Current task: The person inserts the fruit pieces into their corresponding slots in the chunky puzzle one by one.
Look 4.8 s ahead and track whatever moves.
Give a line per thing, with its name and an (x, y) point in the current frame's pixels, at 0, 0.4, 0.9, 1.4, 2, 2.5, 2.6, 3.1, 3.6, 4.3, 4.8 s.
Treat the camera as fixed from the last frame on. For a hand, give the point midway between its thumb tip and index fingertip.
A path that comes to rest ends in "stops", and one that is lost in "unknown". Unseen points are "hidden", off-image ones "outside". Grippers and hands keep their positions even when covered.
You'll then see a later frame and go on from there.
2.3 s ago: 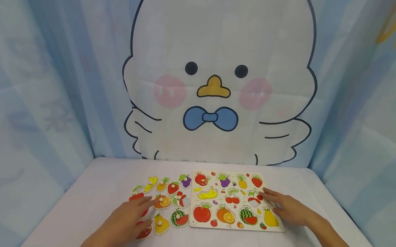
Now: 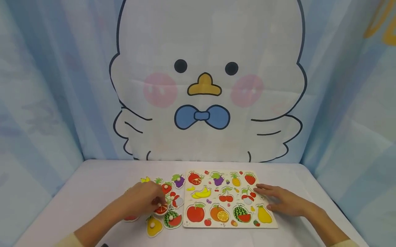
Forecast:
red pomegranate puzzle piece: (161, 207) (176, 192) (184, 184) (193, 180) stops
left hand: (165, 206) (179, 190) (188, 182) (197, 178) (198, 178) (198, 179) (198, 179) (196, 178) (188, 178) (181, 180) (181, 179)

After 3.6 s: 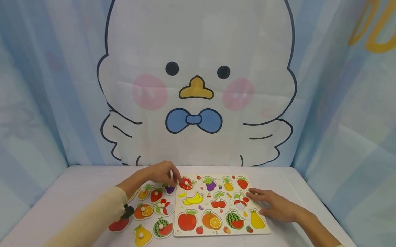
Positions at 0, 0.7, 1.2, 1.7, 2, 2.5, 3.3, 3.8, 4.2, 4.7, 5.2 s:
purple grape puzzle piece: (170, 188) (170, 188) (170, 187) (174, 183) (181, 183) (196, 184) (210, 186) stops
left hand: (180, 183) (173, 186) (172, 185) (177, 181) (184, 180) (198, 181) (212, 183) (214, 184) (213, 185) (205, 183) (186, 189)

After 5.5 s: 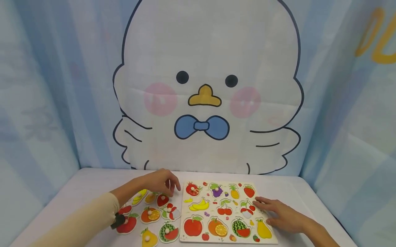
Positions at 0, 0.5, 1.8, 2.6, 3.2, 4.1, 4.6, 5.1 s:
pineapple puzzle piece: (150, 197) (150, 197) (152, 196) (177, 193) (205, 194) (231, 194) (234, 193) (235, 194)
left hand: (178, 193) (160, 193) (157, 192) (182, 192) (209, 191) (234, 191) (237, 191) (237, 192)

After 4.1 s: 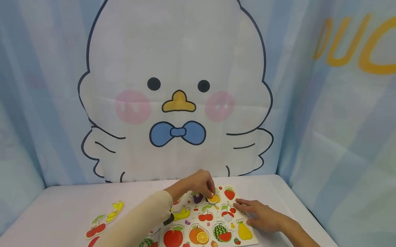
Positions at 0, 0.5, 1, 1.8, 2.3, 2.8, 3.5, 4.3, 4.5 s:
left hand: (215, 195) (218, 194) (218, 195) (208, 188) (191, 194) (170, 196) (148, 207) (145, 209) (145, 209)

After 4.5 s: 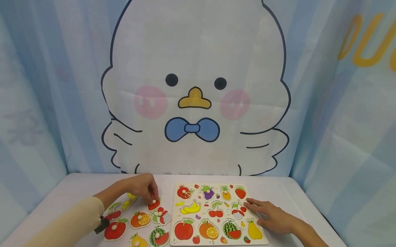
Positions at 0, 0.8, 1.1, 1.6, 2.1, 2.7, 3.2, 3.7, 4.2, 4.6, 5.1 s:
red strawberry puzzle piece: (154, 203) (162, 198) (170, 195) (187, 192) (205, 191) (226, 191) (236, 193) (240, 192) stops
left hand: (158, 201) (166, 195) (173, 192) (189, 190) (206, 189) (227, 189) (238, 191) stops

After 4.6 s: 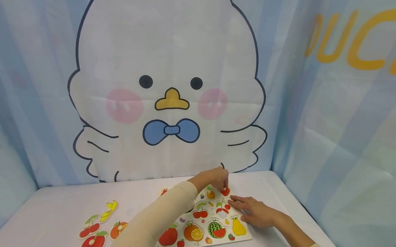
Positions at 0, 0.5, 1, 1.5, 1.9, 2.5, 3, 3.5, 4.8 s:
left hand: (226, 189) (224, 188) (219, 193) (205, 198) (190, 202) (168, 205) (148, 206) (125, 204) (120, 205)

